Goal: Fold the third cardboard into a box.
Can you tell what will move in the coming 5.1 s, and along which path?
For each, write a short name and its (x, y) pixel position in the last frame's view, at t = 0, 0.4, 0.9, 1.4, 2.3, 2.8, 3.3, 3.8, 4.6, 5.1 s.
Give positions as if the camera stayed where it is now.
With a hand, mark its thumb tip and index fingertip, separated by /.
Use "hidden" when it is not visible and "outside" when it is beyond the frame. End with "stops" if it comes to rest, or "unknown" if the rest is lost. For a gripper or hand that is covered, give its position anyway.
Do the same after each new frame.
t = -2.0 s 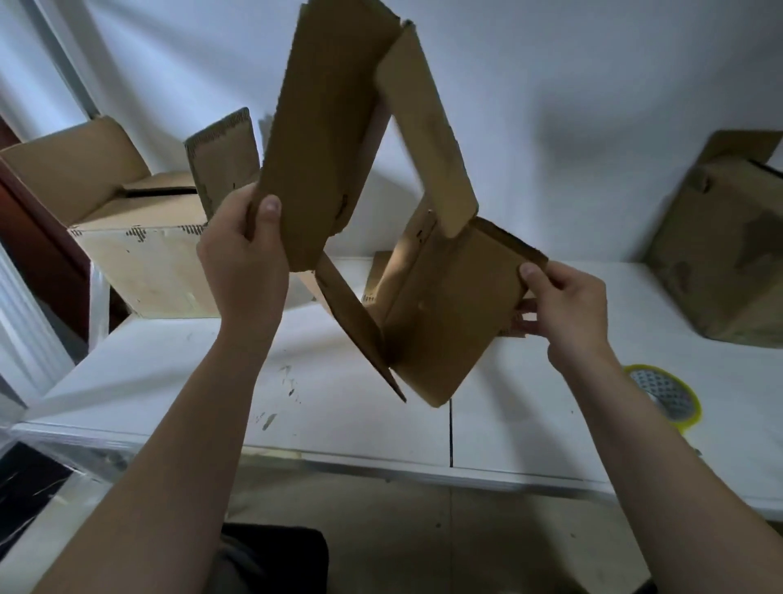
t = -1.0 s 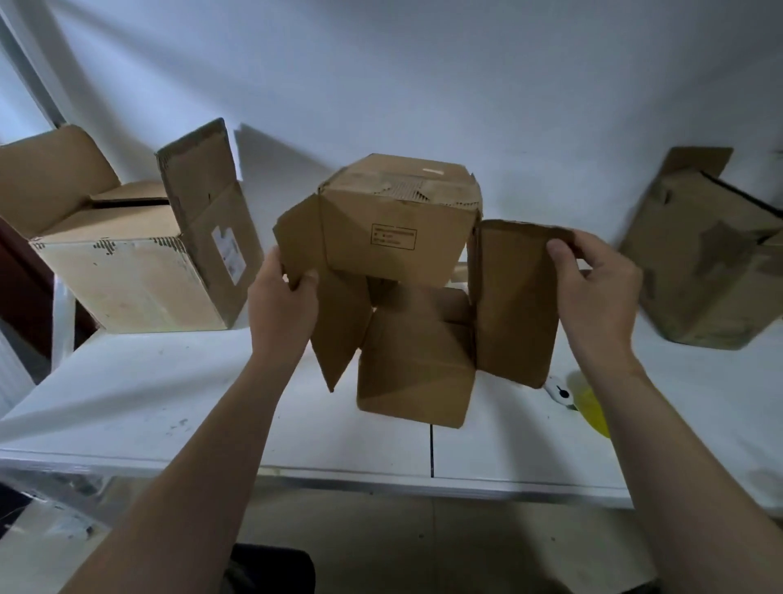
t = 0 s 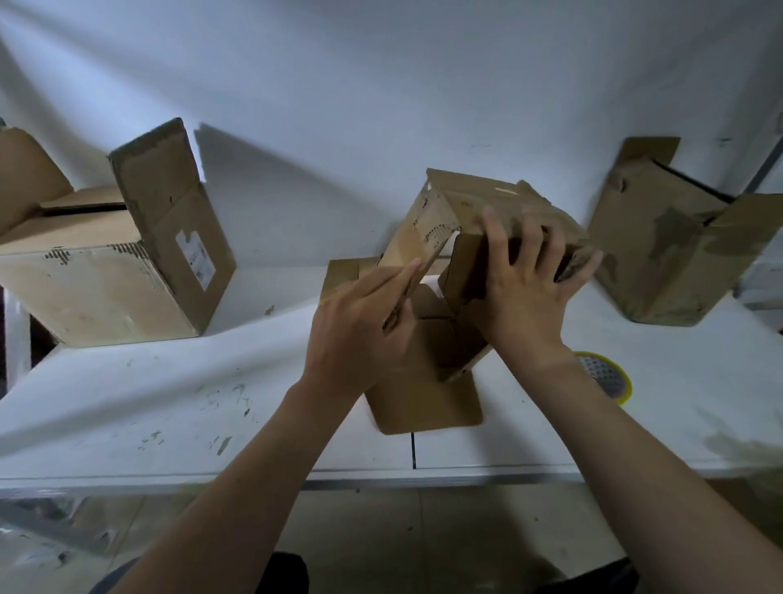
small brown cardboard box: (459, 288) (432, 287) (416, 278) (414, 267) (417, 264) (448, 271) (446, 268) (431, 257) (401, 224) (337, 328)
left hand: (406, 298)/(414, 264) (329, 261)/(323, 264) (306, 252)/(298, 254) (304, 255)/(296, 258) (391, 296)/(335, 255) (392, 289)/(337, 258) (378, 274)/(335, 267) (351, 295)/(347, 282) (321, 229)/(316, 201) (258, 307)/(248, 274)
right hand: (486, 297)/(497, 213) (505, 298)/(495, 274) (473, 419)/(483, 317) (465, 336)/(497, 291) (420, 324)/(450, 249) (423, 371)/(416, 361) (521, 349)/(519, 333) (451, 305)/(466, 289) (471, 260)/(490, 223) (425, 306)/(429, 269)

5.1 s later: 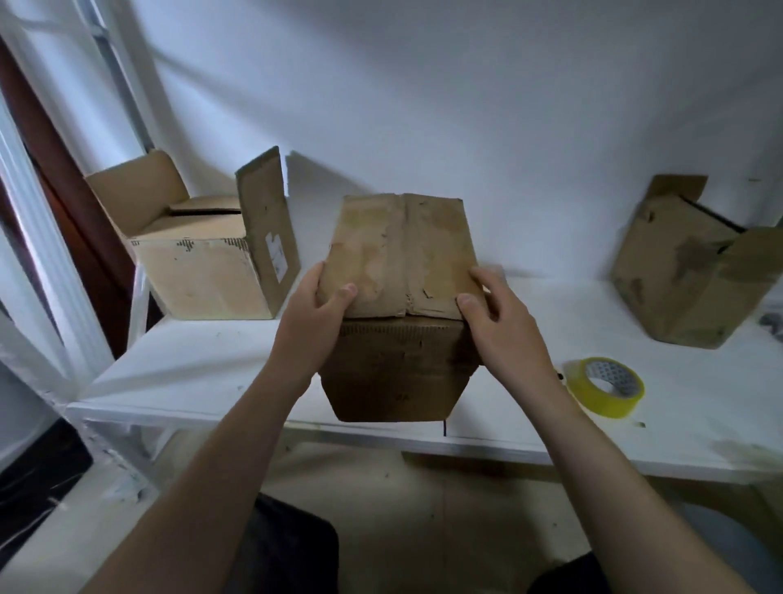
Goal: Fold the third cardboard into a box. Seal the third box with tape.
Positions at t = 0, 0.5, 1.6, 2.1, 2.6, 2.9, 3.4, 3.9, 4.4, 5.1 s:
small brown cardboard box: (399, 300) (363, 344) (390, 366) (416, 362) (420, 358) (425, 355) (421, 352) (424, 354) (430, 353) (429, 359)
yellow tape roll: (606, 386) (606, 386) (606, 386) (606, 386) (606, 386) (606, 386) (606, 386) (607, 377) (479, 300) (435, 302)
left hand: (348, 279)/(339, 258) (323, 342)/(296, 316) (339, 331)/(329, 294) (387, 348)/(353, 319) (392, 345)/(362, 313) (391, 340)/(371, 314) (469, 348)/(455, 321) (481, 342)/(458, 323) (432, 284)/(423, 288) (409, 290)/(410, 294)
right hand: (465, 288)/(469, 264) (416, 348)/(416, 320) (383, 425)/(393, 355) (470, 388)/(448, 339) (459, 382)/(451, 330) (453, 380)/(454, 330) (474, 374)/(480, 327) (620, 389)/(613, 387) (483, 296)/(481, 298) (442, 295)/(431, 294)

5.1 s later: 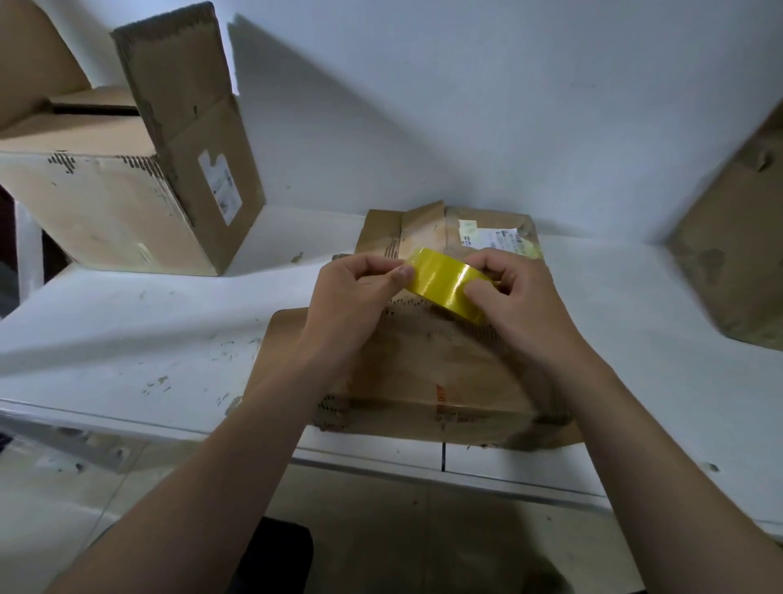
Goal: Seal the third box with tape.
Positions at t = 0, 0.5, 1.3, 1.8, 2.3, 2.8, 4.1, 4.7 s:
yellow tape roll: (448, 284) (461, 296) (427, 295) (398, 293) (403, 288) (392, 289) (396, 290) (457, 292)
left hand: (409, 265)/(410, 270) (409, 287)/(409, 314) (339, 273)/(337, 312) (276, 278)/(282, 316) (263, 293)/(266, 328) (285, 318)/(291, 349) (363, 335)/(345, 282) (355, 329)/(346, 281)
right hand: (463, 280)/(446, 277) (448, 291)/(451, 242) (451, 295)/(434, 235) (425, 292)/(401, 233) (431, 295)/(386, 237) (423, 300)/(358, 249) (423, 288)/(380, 241) (481, 316)/(487, 251)

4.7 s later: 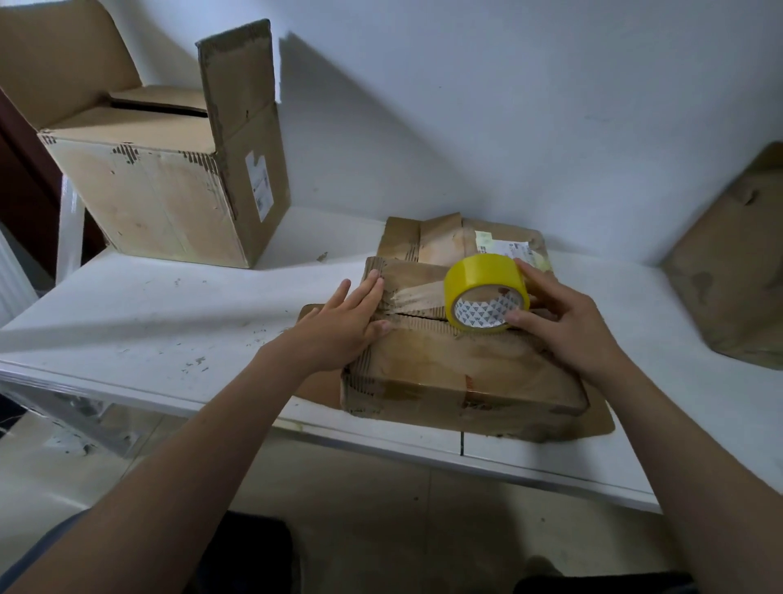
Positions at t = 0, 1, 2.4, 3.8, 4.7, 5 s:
small brown cardboard box: (462, 353) (404, 354) stops
yellow tape roll: (486, 293) (420, 291) (469, 310) (532, 319) (574, 343) (582, 360)
left hand: (391, 320)/(381, 278) (372, 326)/(338, 279) (406, 342)/(374, 292) (474, 357)/(439, 308) (493, 377)/(455, 316) (492, 376)/(454, 315)
right hand: (508, 314)/(515, 257) (442, 302)/(436, 254) (488, 306)/(455, 264) (554, 332)/(535, 281) (587, 339)/(541, 315) (600, 364)/(552, 340)

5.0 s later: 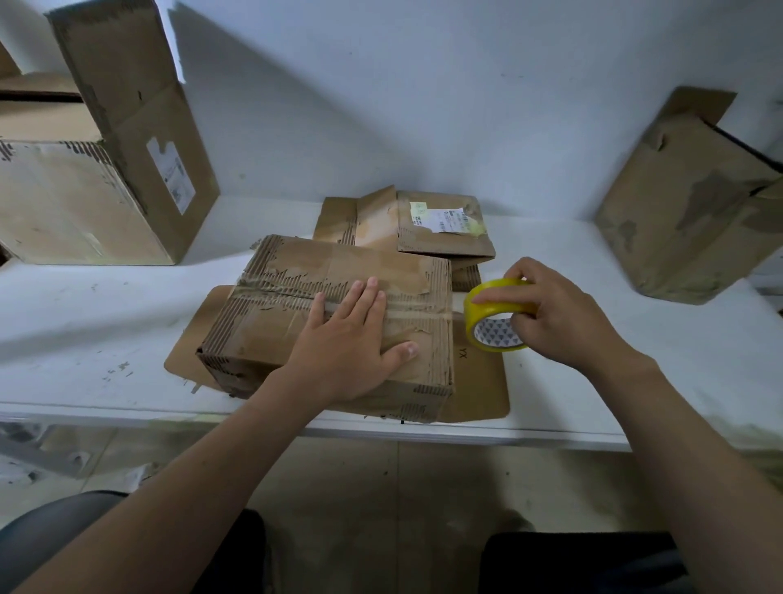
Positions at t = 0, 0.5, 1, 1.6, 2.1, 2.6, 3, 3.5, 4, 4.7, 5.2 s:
small brown cardboard box: (335, 328) (337, 323) (330, 357) (296, 397) (381, 296) (402, 264) (403, 248) (407, 246) (403, 254) stops
yellow tape roll: (500, 315) (481, 333) (461, 405) (376, 516) (380, 466) (409, 374) (413, 348) (416, 341) (402, 335) (406, 342) (406, 357)
left hand: (413, 341)/(381, 287) (477, 363)/(442, 299) (404, 427)/(418, 345) (287, 517)/(225, 392) (306, 406)/(320, 302) (355, 323)/(368, 280) (361, 311)/(372, 253) (360, 281)/(356, 230) (352, 287)/(364, 253) (402, 300)/(387, 304) (416, 325)/(414, 322)
right hand: (523, 317)/(474, 299) (498, 339)/(455, 317) (439, 314)/(424, 285) (357, 410)/(362, 345) (417, 353)/(451, 281) (430, 302)/(437, 258) (432, 279)/(442, 241) (441, 251)/(456, 219) (419, 268)/(411, 235) (394, 286)/(394, 257) (394, 284)/(395, 250)

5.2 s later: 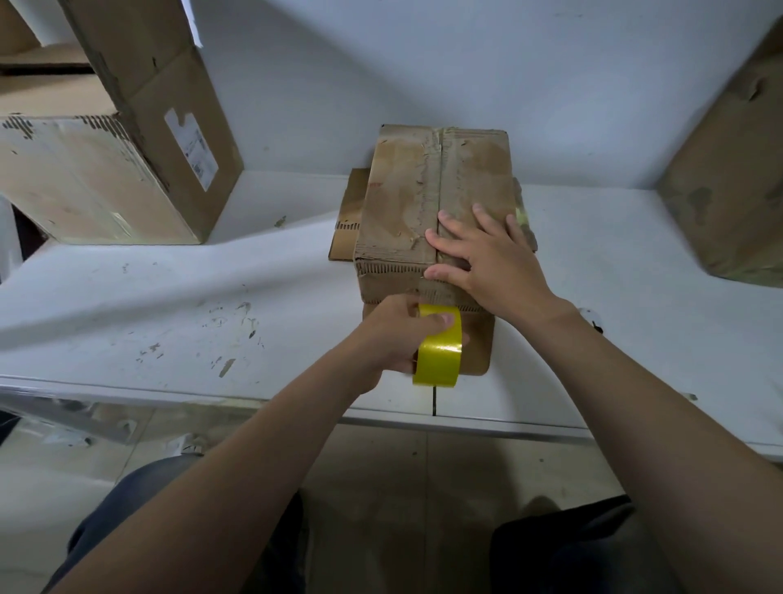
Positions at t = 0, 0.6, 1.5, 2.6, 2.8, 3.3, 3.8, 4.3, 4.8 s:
yellow tape roll: (438, 345) (424, 353) (420, 352) (430, 364) (431, 365) (438, 371) (438, 383) (430, 394) (414, 374)
small white cutter: (592, 322) (592, 322) (592, 329) (455, 277) (446, 292) (450, 301) (482, 319) (479, 323) (557, 368)
left hand: (450, 312)/(447, 307) (434, 306)/(421, 305) (439, 301)/(421, 301) (442, 306)/(432, 317) (446, 309)/(440, 317) (458, 322)/(452, 329) (461, 330)/(448, 345) (453, 348)/(439, 353) (441, 332)/(428, 331)
right hand: (426, 266)/(427, 228) (430, 287)/(429, 227) (618, 340)/(605, 350) (448, 279)/(454, 273) (434, 291)/(445, 284) (436, 304)/(449, 300) (474, 326)/(491, 324) (473, 329)/(486, 329) (556, 368)/(564, 365)

